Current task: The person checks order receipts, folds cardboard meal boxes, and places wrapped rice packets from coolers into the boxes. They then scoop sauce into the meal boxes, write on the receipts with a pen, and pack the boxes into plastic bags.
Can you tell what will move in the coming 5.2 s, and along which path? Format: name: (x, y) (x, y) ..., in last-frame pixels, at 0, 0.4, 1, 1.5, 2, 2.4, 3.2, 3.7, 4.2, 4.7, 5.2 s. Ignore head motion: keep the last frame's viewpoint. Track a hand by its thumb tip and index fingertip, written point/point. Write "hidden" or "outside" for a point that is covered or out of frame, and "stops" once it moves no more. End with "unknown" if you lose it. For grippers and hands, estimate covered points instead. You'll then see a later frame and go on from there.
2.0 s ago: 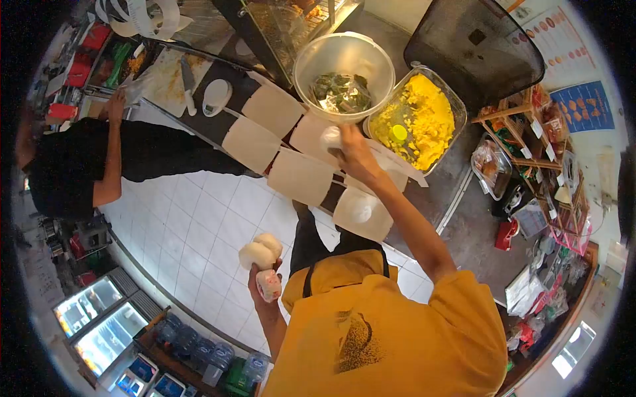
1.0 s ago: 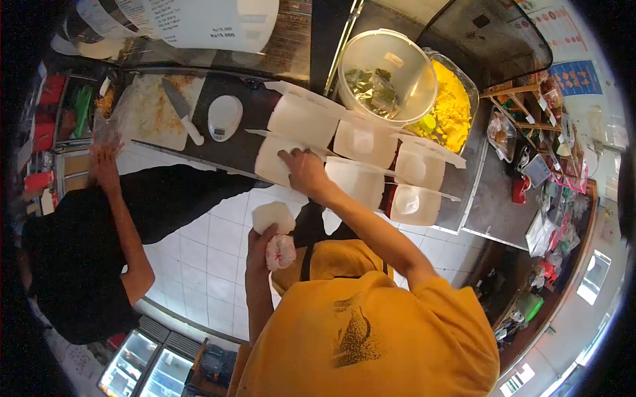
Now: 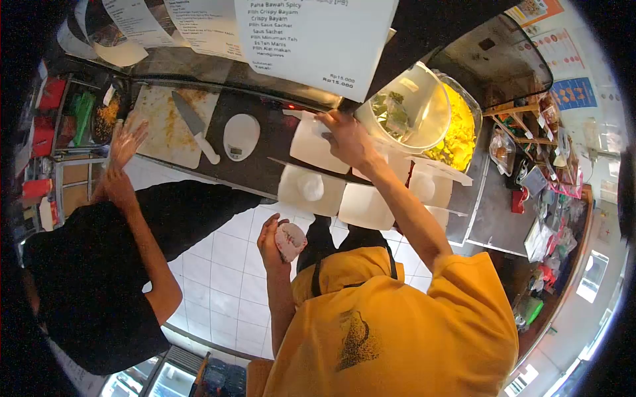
white wrapped rice packet: (329, 136) (317, 143) (322, 146) (322, 146) (322, 146) (322, 146) hidden hidden hidden hidden hidden
rice packet in red-printed wrapper: (290, 241) (308, 227) (381, 216) (368, 207) (373, 209) (369, 209) hidden hidden hidden hidden hidden
long printed order receipt: (75, 42) (75, 42) (75, 42) (75, 42) (75, 42) (73, 42) (310, 262) (354, 302) (270, 391) (119, 344) (60, 277)
left hand: (274, 221)/(278, 214) (298, 211)/(302, 206) (346, 218)/(358, 224) (338, 221)/(343, 225) (163, 175)/(167, 151) (60, 59)/(72, 50) (222, 236)/(229, 184) (323, 328)/(330, 268) outside/(253, 386) (106, 344)/(98, 332) (53, 276)/(52, 266)
right hand: (327, 133)/(321, 114) (319, 144)/(316, 133) (378, 223)/(379, 211) (370, 216)/(374, 196) (382, 200)/(387, 192) (392, 237)/(395, 231) (340, 256)/(332, 235) (388, 301)/(382, 289) (288, 390)/(281, 386) (140, 341)/(139, 337) (67, 272)/(67, 268)

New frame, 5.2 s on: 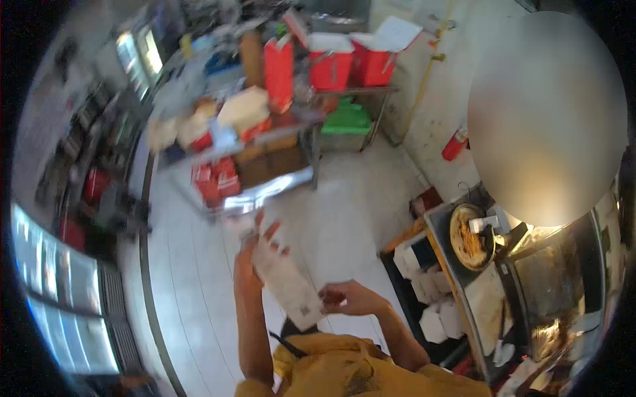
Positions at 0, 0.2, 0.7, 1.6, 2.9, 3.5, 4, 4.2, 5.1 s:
long printed order receipt: (283, 278) (280, 187) (290, 77) (289, 81) (336, 109) (311, 99) (324, 208) (339, 288) outside
white wrapped rice packet: hidden hidden hidden (367, 45) (311, 98) (300, 148) (289, 205) (293, 311) hidden
clear plastic clamshell container: hidden (302, 90) (302, 90) (302, 90) (299, 88) (299, 54) (275, 153) (260, 260) hidden
left hand: (254, 236)/(262, 214) (273, 156)/(275, 151) (279, 69)/(276, 76) (271, 64)/(259, 68) (318, 92)/(306, 97) (321, 98)/(308, 99) (285, 214)/(284, 217) (294, 320)/(286, 313) unknown
right hand: (327, 307)/(326, 297) (359, 166)/(360, 160) (339, 39)/(338, 38) (367, 48)/(365, 41) (303, 95)/(303, 95) (305, 46)/(305, 45) (279, 151)/(266, 151) (257, 273)/(254, 273) unknown

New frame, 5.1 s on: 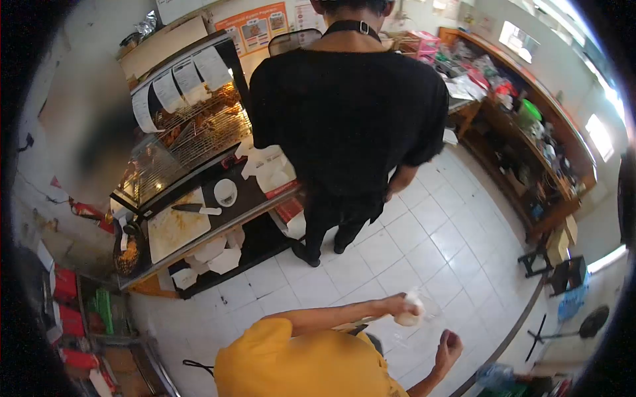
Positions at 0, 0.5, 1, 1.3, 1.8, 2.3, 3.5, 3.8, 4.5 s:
long printed order receipt: (356, 324) (483, 171) (435, 109) (436, 111) (435, 94) (419, 92) (414, 103) (411, 105) (403, 106)
white wrapped rice packet: (408, 311) (485, 177) (430, 106) (426, 111) (434, 93) (395, 95) (402, 94) (403, 99) (404, 101)
clear plastic clamshell container: (417, 335) (495, 159) (444, 87) (414, 94) (405, 95) (405, 95) (405, 95) (403, 101) (405, 101)
left hand: (416, 314)/(417, 314) (491, 175)/(487, 173) (432, 100)/(425, 101) (425, 104)/(418, 108) (431, 87)/(428, 92) (406, 85)/(401, 91) (406, 93)/(401, 99) (404, 95)/(396, 101) (402, 100)/(393, 103)
right hand: (445, 331)/(445, 333) (500, 172)/(496, 176) (450, 90)/(448, 93) (418, 95)/(419, 99) (432, 88)/(426, 89) (396, 93)/(393, 90) (400, 89)/(399, 89) (409, 105)/(407, 105) (407, 96)/(407, 97)

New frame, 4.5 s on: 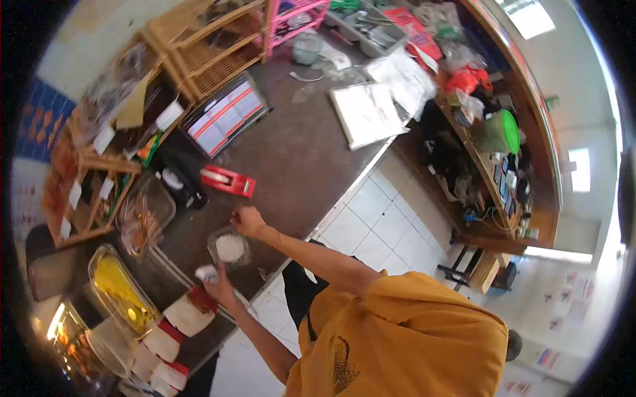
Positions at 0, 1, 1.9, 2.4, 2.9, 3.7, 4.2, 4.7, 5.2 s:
long printed order receipt: (225, 291) (297, 158) (283, 157) stops
black pen: hidden hidden (362, 80) (318, 137) (314, 157) (310, 153) (309, 129) (131, 316) (131, 301)
left hand: (220, 264)/(207, 264) (308, 164)/(289, 159) (311, 173)/(280, 163) (310, 172)/(280, 163) (310, 174)/(280, 162) (309, 175)/(276, 164) (312, 188)/(277, 177) (261, 346)/(262, 344) (254, 352)/(253, 349)
right hand: (232, 221)/(234, 214) (368, 80)/(370, 82) (360, 78)/(362, 75) (322, 127)/(319, 128) (312, 161)/(310, 158) (307, 157)/(304, 154) (297, 134)/(301, 139) (136, 320)/(134, 314) (140, 315)/(138, 313)

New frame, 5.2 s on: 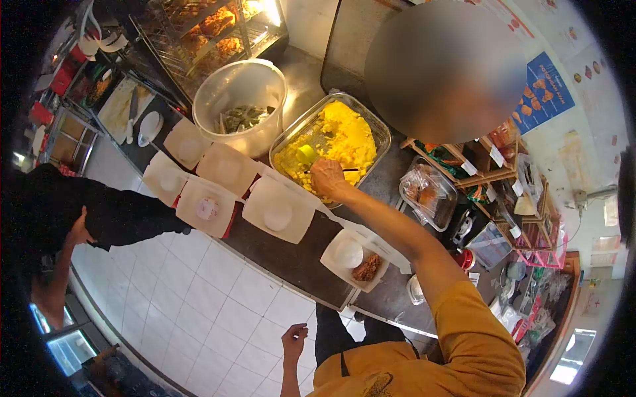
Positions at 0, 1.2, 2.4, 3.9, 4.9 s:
black pen: (340, 170) (320, 161) (433, 321) hidden (383, 294)
small lime-green scoop: (307, 154) (300, 164) (399, 299) (317, 173) (317, 173)
small sachet of red sauce: hidden hidden hidden (485, 113) (389, 286)
left hand: (304, 329)/(304, 326) (276, 329)/(279, 326) (368, 301)/(366, 301) (282, 293)/(280, 286) (330, 249)/(328, 247)
right hand: (317, 178)/(320, 176) (311, 170)/(316, 171) (421, 316)/(418, 316) (483, 116)/(483, 110) (381, 293)/(381, 293)

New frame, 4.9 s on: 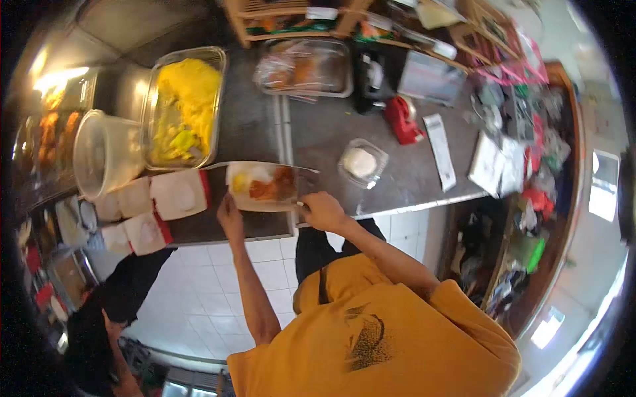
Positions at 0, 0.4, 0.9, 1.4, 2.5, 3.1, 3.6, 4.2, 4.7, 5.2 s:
white wrapped rice packet: (360, 163) (360, 163) (369, 153) (392, 154) stops
clear plastic clamshell container: (362, 164) (362, 164) (373, 153) (394, 156) stops
black pen: (305, 206) (349, 192) (397, 175) (370, 184) (368, 189) (371, 172) (360, 213) (377, 218) (428, 126) (440, 156)
red and white cardboard meal box: (262, 187) (312, 186) (322, 185) (322, 189) (333, 188) (326, 192) (321, 190) (331, 184) (331, 182) (340, 174)
left hand: (231, 195)/(233, 192) (287, 205)/(280, 198) (270, 187)/(266, 176) (279, 206)/(276, 197) (304, 195)/(294, 179) (309, 218)/(304, 173) (308, 211)/(307, 196) (325, 210)/(329, 193) (327, 206)/(332, 192) (339, 200)/(342, 183)
right hand: (299, 208)/(305, 206) (355, 203)/(358, 196) (373, 174)/(373, 150) (362, 181)/(361, 165) (355, 185)/(354, 170) (347, 200)/(333, 167) (345, 206)/(339, 190) (369, 210)/(364, 193) (421, 123)/(421, 127) (428, 153)/(430, 158)

